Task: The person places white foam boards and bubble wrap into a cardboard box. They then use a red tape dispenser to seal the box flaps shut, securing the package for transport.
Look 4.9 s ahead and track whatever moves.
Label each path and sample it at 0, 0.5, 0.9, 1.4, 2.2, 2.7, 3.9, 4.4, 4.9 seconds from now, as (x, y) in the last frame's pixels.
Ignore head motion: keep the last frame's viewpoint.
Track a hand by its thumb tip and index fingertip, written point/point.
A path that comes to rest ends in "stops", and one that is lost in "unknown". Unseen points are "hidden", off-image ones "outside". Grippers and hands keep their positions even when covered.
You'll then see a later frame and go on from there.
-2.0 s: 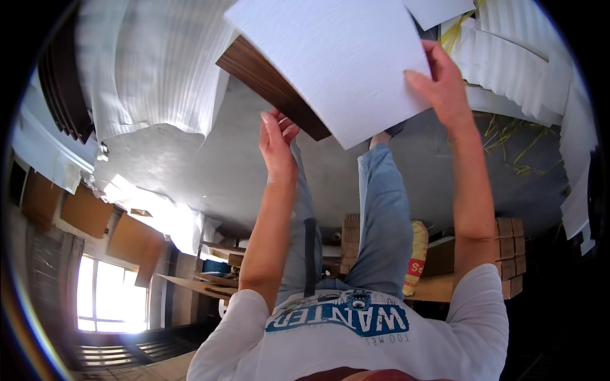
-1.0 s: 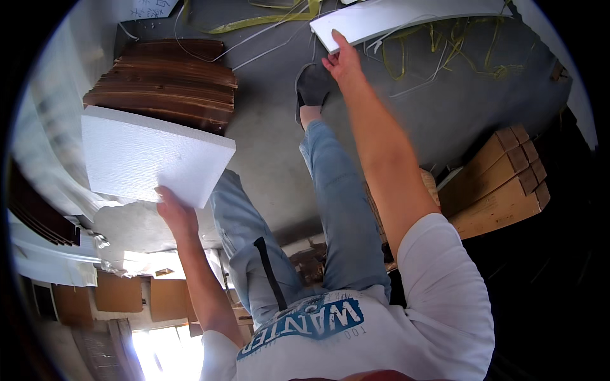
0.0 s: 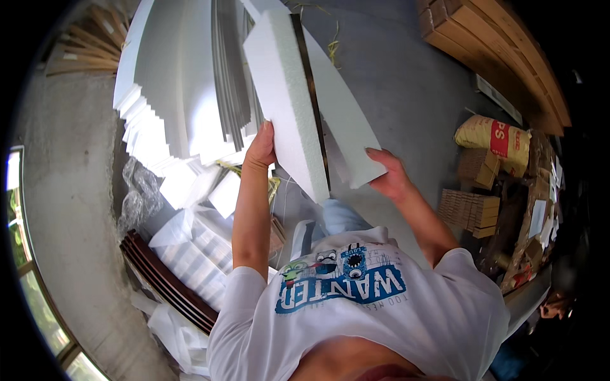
rectangular white foam board: (284, 105) (257, 98) (276, 57) (412, 187) (441, 340) (441, 333) (440, 345) stops
small dark wood panel: (311, 100) (293, 130) (350, 176) (391, 213) (414, 304) (419, 342) hidden hidden hidden
long white foam strip: (335, 100) (471, 131) (463, 188) (505, 345) outside outside outside outside outside
translucent white foam wrap sheet: hidden (500, 344) (500, 344) (500, 344) (500, 344) (500, 344) (466, 346) (479, 354) (490, 348)
left hand: (262, 118)/(289, 110) (244, 112)/(259, 104) (250, 65)/(255, 56) (407, 178)/(391, 173) (441, 331)/(437, 321) (439, 325)/(441, 312) (444, 366)/(449, 364) (486, 369)/(487, 369) (475, 365)/(474, 366)
right hand: (371, 148)/(352, 150) (461, 200)/(451, 192) (422, 257)/(423, 253) (441, 347)/(439, 342) outside outside outside outside outside

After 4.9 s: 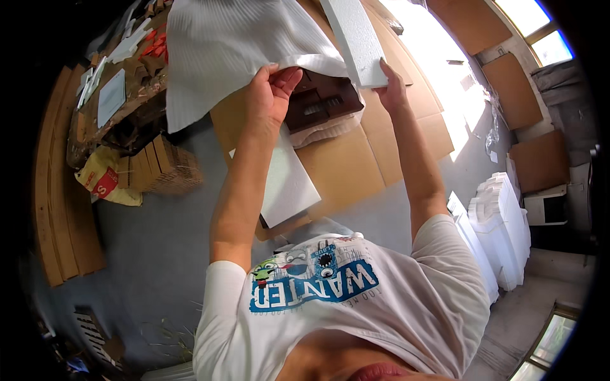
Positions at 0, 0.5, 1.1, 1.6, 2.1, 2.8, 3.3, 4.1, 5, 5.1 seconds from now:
long white foam strip: (351, 29) (367, 59) (389, 65) (392, 68) (392, 68) (383, 116) (335, 63) (309, 56) (323, 59) (324, 58)
translucent white foam wrap sheet: (238, 48) (254, 65) (260, 66) (263, 65) (258, 81) (253, 86) (249, 90) (259, 99) (263, 98) (244, 77)
long reddish-brown wooden rail: outside outside outside (302, 10) (333, 63) (394, 108) stops
left hand: (274, 66)/(279, 65) (253, 116)/(258, 115) (237, 124)/(241, 130) (244, 125)/(247, 132) (241, 125)/(247, 131) (240, 130)/(245, 136) (243, 131)/(246, 134) (248, 132)/(252, 133) (253, 137)/(261, 147) (257, 156)/(262, 168)
right hand: (384, 62)/(374, 62) (381, 82)/(363, 77) (392, 124)/(383, 122) (326, 25)/(320, 39) (341, 87)/(344, 81) (376, 93)/(395, 84) (328, 52)/(341, 27) (282, 53)/(281, 32) (272, 53)/(282, 35) (274, 55)/(284, 39)

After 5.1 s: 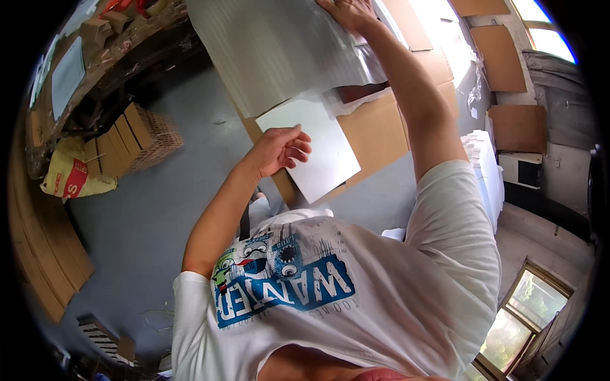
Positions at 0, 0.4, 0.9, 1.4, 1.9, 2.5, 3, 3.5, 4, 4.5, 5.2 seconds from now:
rectangular white foam board: (315, 150) (315, 151) (321, 145) (315, 151) (374, 129) (402, 142) hidden hidden hidden hidden hidden
small dark wood panel: (287, 187) (287, 187) (287, 187) (287, 187) (358, 101) hidden hidden hidden hidden hidden hidden
left hand: (295, 125)/(303, 139) (274, 151)/(292, 136) (272, 151)/(299, 138) (265, 158)/(293, 143) (322, 187)/(342, 171) (226, 79)/(233, 71) (116, 5)/(115, 1) (117, 24)/(94, 37) (108, 37)/(88, 49) (109, 31)/(88, 44) (106, 31)/(88, 41)
right hand: (316, 1)/outside outside (379, 1)/outside (321, 206)/(312, 205) (368, 146)/(380, 148) (392, 149)/(398, 146) (453, 96)/(460, 103) outside (134, 12)/(133, 2) (137, 0)/outside unknown

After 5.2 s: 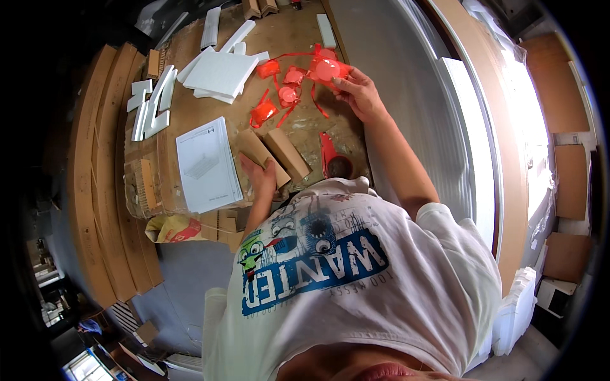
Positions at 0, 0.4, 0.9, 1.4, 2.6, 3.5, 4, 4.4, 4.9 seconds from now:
red packet with ribbon: (328, 70) (375, 99) (303, 168) (280, 148) (295, 151) (332, 129) (264, 124) (230, 144) (214, 219)
brown cardboard corner protector: (287, 154) (287, 154) (287, 154) (295, 162) (295, 141) (310, 128) (271, 138) (239, 157) (218, 228)
left hand: (270, 159)/(241, 151) (270, 159)/(240, 154) (273, 155)/(241, 145) (303, 200)/(305, 191) (260, 177)/(260, 173) (310, 136)/(311, 135) (282, 141)/(283, 134) (243, 161)/(240, 150) (225, 231)/(224, 223)
right hand: (336, 79)/(334, 72) (388, 100)/(381, 89) (306, 166)/(299, 157) (277, 146)/(277, 130) (290, 146)/(308, 133) (325, 115)/(328, 120) (273, 122)/(273, 112) (240, 121)/(233, 119) (169, 132)/(166, 119)

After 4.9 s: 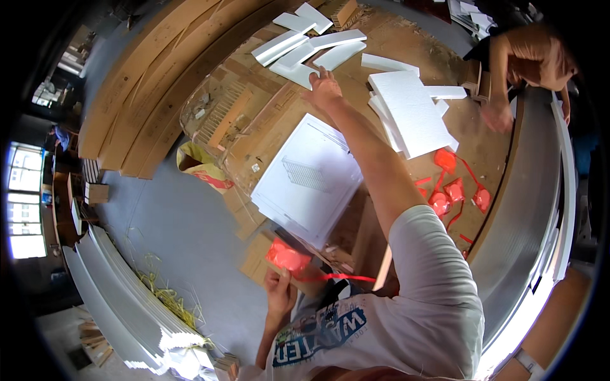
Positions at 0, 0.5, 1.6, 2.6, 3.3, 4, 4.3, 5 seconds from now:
red packet with ribbon: (288, 256) (286, 224) (360, 241) (416, 295) (406, 322) outside outside outside
brown cardboard corner protector: (281, 265) (292, 231) (360, 257) (396, 295) (396, 310) outside outside outside
small white foam piece: (295, 72) (458, 108) (554, 236) hidden hidden (547, 242) stops
printed instruction sheet: (309, 179) (309, 179) (309, 179) (316, 180) (305, 175) (358, 268) (358, 376) (345, 371)
left hand: (284, 270)/(286, 256) (283, 237)/(287, 224) (346, 259)/(356, 238) (318, 206)/(304, 184) (316, 212)/(301, 194) (380, 287)/(396, 254) outside outside/(353, 372)
right hand: (303, 93)/(311, 76) (462, 148)/(470, 131) (544, 241)/(552, 235) (415, 298)/(404, 274) (413, 319)/(406, 298) outside/(364, 380) outside outside

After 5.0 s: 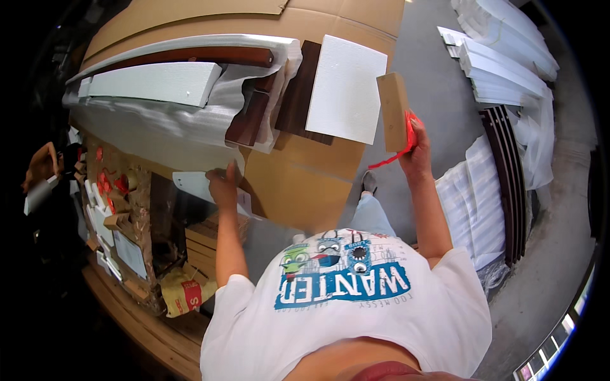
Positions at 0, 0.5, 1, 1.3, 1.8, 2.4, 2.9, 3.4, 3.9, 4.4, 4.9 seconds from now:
rectangular white foam board: (347, 90) (347, 90) (347, 90) (347, 90) (347, 90) (347, 90) (347, 90) (330, 104) (326, 108) (324, 111) (323, 124)
red packet with ribbon: (410, 131) (360, 24) (312, 6) (273, 12) (220, 63) (225, 76) (238, 79) stops
brown cardboard corner protector: (393, 111) (335, 19) (285, 21) stops
printed instruction sheet: (205, 188) (216, 200) (224, 208) (228, 208) (233, 200) (234, 204) (231, 204) (227, 204) (234, 201) stops
left hand: (233, 163)/(215, 171) (234, 162)/(216, 173) (239, 181)/(226, 183) (232, 175)/(221, 179) (235, 166)/(225, 169) (233, 160)/(229, 171) (231, 167)/(227, 174) stops
right hand: (415, 119)/(404, 106) (351, 14)/(343, 18) outside/(302, 1) (273, 3)/(265, 11) (235, 62)/(223, 58) (248, 80)/(242, 81) (319, 14)/(313, 1) (359, 71)/(373, 68) (355, 70)/(375, 66) (339, 73)/(339, 48) (329, 74)/(336, 67)

